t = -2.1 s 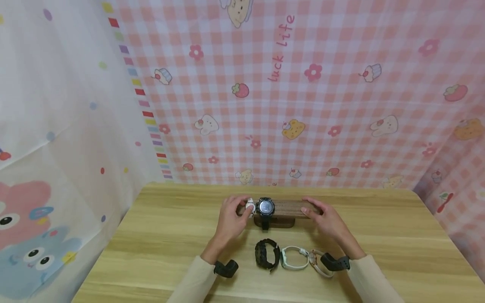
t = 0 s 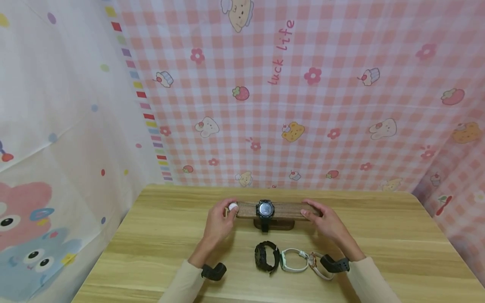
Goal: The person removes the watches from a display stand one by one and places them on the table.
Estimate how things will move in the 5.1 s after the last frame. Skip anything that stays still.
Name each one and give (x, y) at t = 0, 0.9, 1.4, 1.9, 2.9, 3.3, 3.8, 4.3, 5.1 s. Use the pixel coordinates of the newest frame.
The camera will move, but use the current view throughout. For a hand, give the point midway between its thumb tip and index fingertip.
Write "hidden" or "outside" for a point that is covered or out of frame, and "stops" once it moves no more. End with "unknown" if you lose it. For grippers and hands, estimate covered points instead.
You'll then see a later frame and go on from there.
white-faced watch with pale strap: (233, 208) (225, 220) (232, 235) (238, 242) (245, 250) (246, 251) (239, 254) stops
left hand: (237, 202) (230, 214) (237, 229) (242, 236) (248, 245) (250, 247) (248, 239) (249, 217) (260, 201)

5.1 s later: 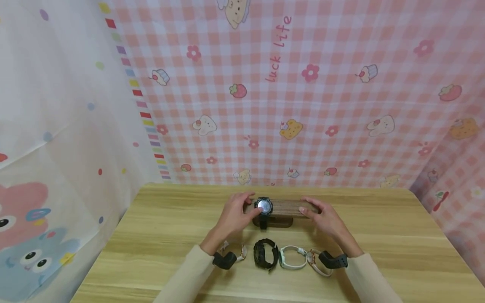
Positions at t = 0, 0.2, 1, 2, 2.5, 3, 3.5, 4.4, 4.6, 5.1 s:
black round-faced sports watch: (264, 207) (263, 207) (263, 207) (255, 207) (247, 207) (241, 207) (232, 208) (216, 218) (214, 221) (211, 229)
left hand: (258, 199) (259, 200) (262, 203) (255, 203) (249, 202) (243, 202) (235, 203) (220, 213) (218, 216) (215, 224)

